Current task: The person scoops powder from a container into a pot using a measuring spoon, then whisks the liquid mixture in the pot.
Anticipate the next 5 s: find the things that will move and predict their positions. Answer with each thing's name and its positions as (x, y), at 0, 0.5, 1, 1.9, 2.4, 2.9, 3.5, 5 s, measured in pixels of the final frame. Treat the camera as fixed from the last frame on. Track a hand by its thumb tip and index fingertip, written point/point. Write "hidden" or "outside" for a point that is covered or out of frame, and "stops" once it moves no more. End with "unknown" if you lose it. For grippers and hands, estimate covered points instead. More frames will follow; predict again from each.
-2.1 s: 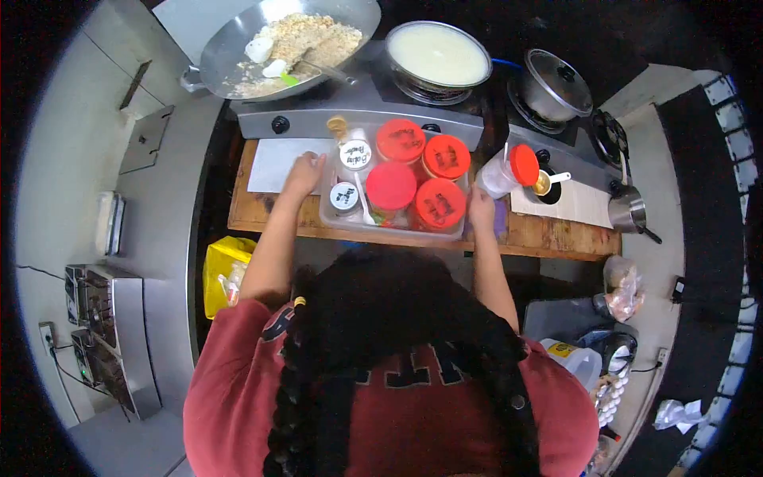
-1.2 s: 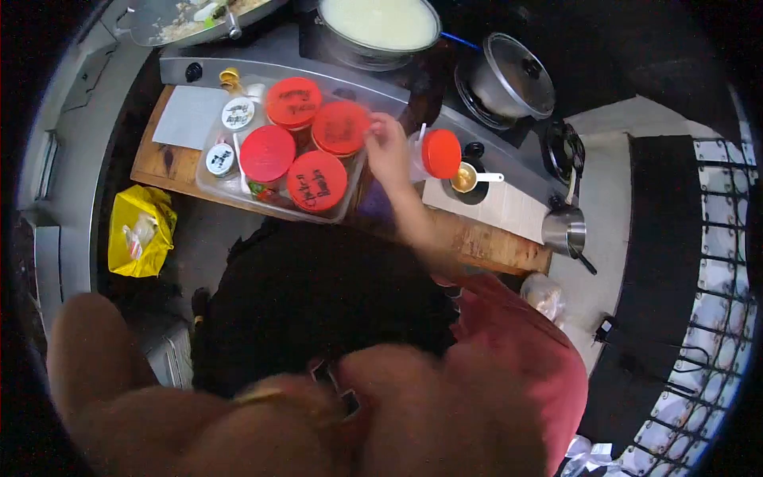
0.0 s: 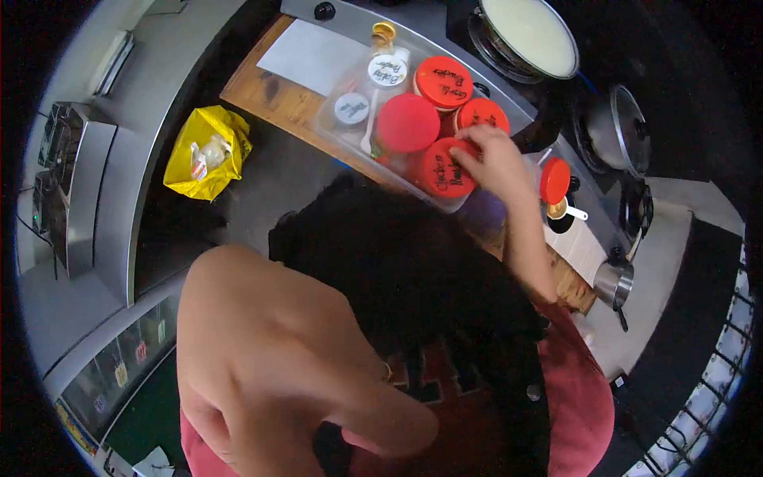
clear powder jar with red label: (439, 174) (441, 171) (484, 165) (464, 133) (403, 130) (412, 149) (447, 170) (299, 149)
red lid marked Chicken Powder: (448, 168) (447, 165) (562, 188) (537, 150) (481, 150) (479, 184) (526, 196) (480, 106)
left hand: outside (337, 196)/(358, 194) (421, 98)/(469, 93) (401, 85)/(444, 85) (341, 85)/(382, 66) (365, 82)/(403, 85) (417, 122)/(443, 118) (213, 158)/(267, 133)
right hand: (455, 153)/(462, 132) (430, 174)/(457, 131) (553, 204)/(593, 147) (539, 198)/(593, 107) (488, 172)/(523, 90) (473, 234)/(511, 128) (521, 227)/(579, 151) (378, 33)/(392, 32)

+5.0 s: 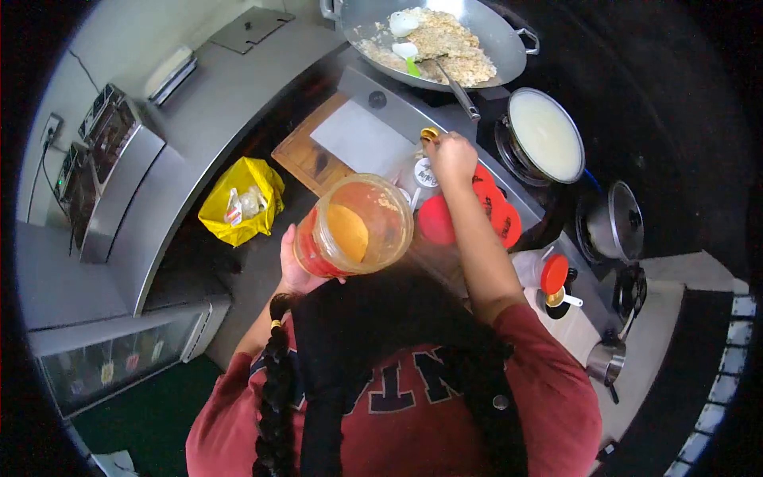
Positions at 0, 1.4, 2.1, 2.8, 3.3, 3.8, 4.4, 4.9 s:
clear powder jar with red label: (352, 229) (430, 210) (428, 210) (453, 196) (526, 201) (554, 172) (542, 153) (529, 151)
gold measuring spoon with white scoop handle: (429, 143) (480, 222) (486, 219) (559, 258) (583, 232) (608, 186) (612, 166) (590, 157)
left hand: (285, 220)/(334, 212) (381, 180)/(426, 204) (373, 178)/(412, 189) (407, 149)/(441, 171) (495, 160)/(519, 174) (525, 141)/(536, 157) (513, 127)/(527, 144) (496, 129)/(512, 145)
right hand: (429, 140)/(440, 140) (514, 177)/(515, 181) (478, 236)/(472, 239) (591, 283)/(593, 262) (600, 234)/(595, 213) (624, 195)/(620, 184) (624, 181)/(622, 173) (600, 168)/(597, 151)

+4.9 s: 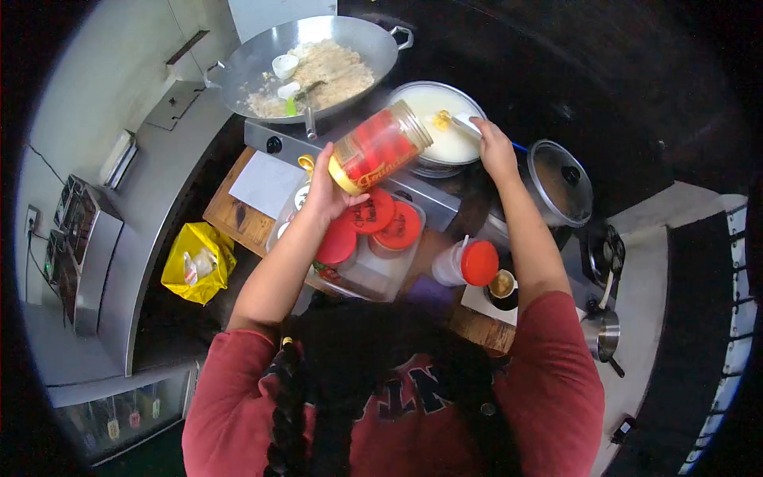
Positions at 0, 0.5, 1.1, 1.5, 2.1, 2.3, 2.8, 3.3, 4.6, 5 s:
clear powder jar with red label: (378, 147) (379, 152) (402, 165) (398, 163) (377, 143) (372, 142) (370, 146) (374, 149) (398, 170) (386, 156)
gold measuring spoon with white scoop handle: (466, 125) (492, 121) (457, 150) (461, 150) (493, 122) (479, 126) (464, 140) (482, 164) (455, 155) (480, 138)
left hand: (329, 140)/(361, 148) (331, 143)/(361, 150) (353, 141)/(381, 152) (350, 143)/(377, 152) (329, 135)/(362, 144) (324, 138)/(358, 145) (320, 140)/(353, 147) (324, 141)/(357, 149) (352, 146)/(382, 160) (337, 143)/(367, 153)
right hand: (486, 132)/(474, 116) (519, 134)/(512, 115) (480, 141)/(458, 132) (485, 147)/(474, 132) (515, 133)/(513, 123) (505, 136)/(497, 115) (489, 158)/(472, 140) (498, 192)/(489, 170) (476, 145)/(468, 134) (501, 142)/(498, 134)

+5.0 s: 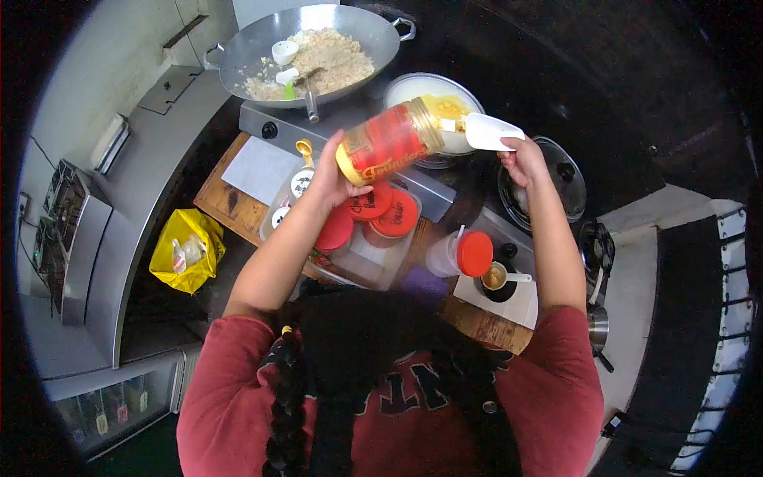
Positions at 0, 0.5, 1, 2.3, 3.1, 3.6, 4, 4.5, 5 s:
clear powder jar with red label: (389, 142) (377, 138) (375, 136) (397, 145) (379, 137) (395, 146) (412, 155) (411, 150) (388, 135)
gold measuring spoon with white scoop handle: (482, 130) (459, 129) (494, 117) (481, 131) (461, 138) (471, 134) (462, 145) (482, 140) (505, 123)
left hand: (341, 126)/(370, 139) (329, 127)/(359, 137) (328, 127)/(358, 137) (349, 126)/(376, 138) (330, 128)/(359, 136) (345, 128)/(374, 140) (365, 134)/(390, 144) (363, 127)/(390, 140) (339, 125)/(370, 133)
right hand: (503, 134)/(499, 127) (483, 139)/(472, 120) (517, 135)/(512, 114) (502, 140)/(496, 131) (486, 152)/(471, 134) (496, 133)/(489, 114) (475, 144)/(467, 124) (503, 146)/(498, 135) (525, 137)/(526, 128)

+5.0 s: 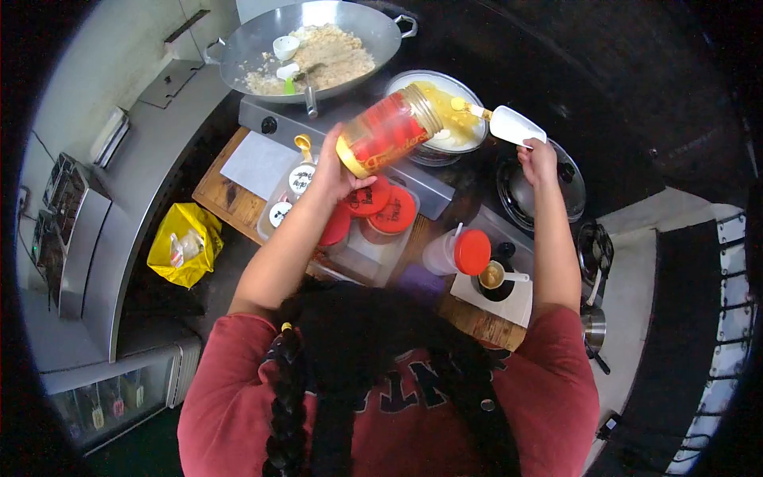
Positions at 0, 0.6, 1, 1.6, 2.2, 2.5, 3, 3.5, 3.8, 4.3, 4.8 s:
clear powder jar with red label: (387, 131) (378, 133) (386, 137) (407, 153) (389, 142) (371, 135) (333, 187) (288, 223) (255, 259) (232, 253) (232, 243)
gold measuring spoon with white scoop handle: (505, 122) (484, 122) (493, 120) (457, 145) (485, 130) (491, 133) (463, 153) (482, 162) (480, 175) (467, 199) (344, 229)
left hand: (338, 120)/(369, 129) (327, 123)/(358, 131) (336, 123)/(365, 133) (357, 131)/(384, 141) (340, 123)/(367, 136) (323, 125)/(350, 133) (276, 179)/(313, 183) (234, 236)/(272, 228) (211, 286)/(243, 265) (194, 277)/(225, 258) (186, 256)/(219, 248)
right hand: (525, 136)/(526, 127) (501, 138)/(494, 119) (517, 124)/(514, 104) (469, 145)/(458, 125) (506, 141)/(503, 132) (510, 147)/(514, 129) (477, 180)/(467, 160) (488, 185)/(489, 166) (488, 195)/(486, 177) (490, 218)/(492, 198) (376, 242)/(381, 229)

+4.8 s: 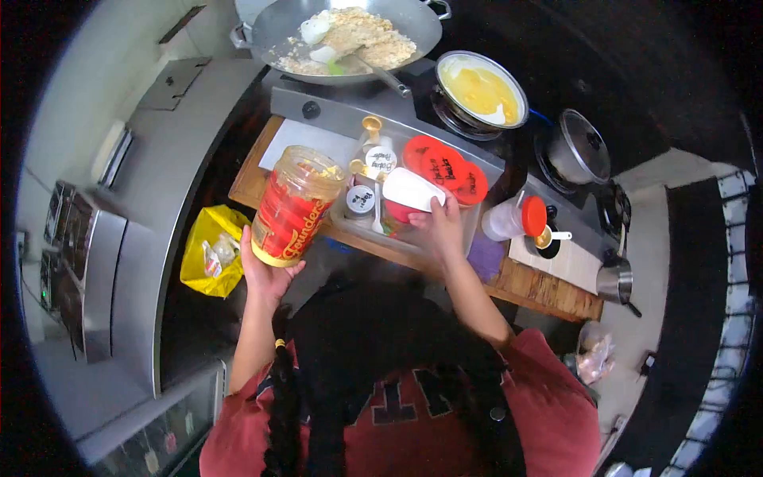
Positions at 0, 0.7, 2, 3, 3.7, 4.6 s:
clear powder jar with red label: (294, 207) (311, 211) (499, 256) (476, 257) (446, 236) (437, 237)
red lid marked Chicken Powder: (441, 167) (421, 166) (547, 253) (528, 251) (478, 248) (436, 230)
gold measuring spoon with white scoop handle: (403, 185) (387, 194) (387, 194) (387, 194) (376, 189) (377, 197)
black stove knob: (550, 211) (550, 211) (550, 211) (550, 211) (550, 211) (535, 227)
left hand: (244, 224)/(279, 216) (252, 207)/(290, 210) (482, 265)/(472, 222) (449, 250)/(450, 223) (395, 240)/(402, 199) (395, 227)/(402, 212)
right hand: (434, 192)/(435, 183) (411, 176)/(425, 144) (555, 252)/(554, 217) (526, 261)/(533, 219) (455, 251)/(493, 213) (534, 222)/(537, 226)

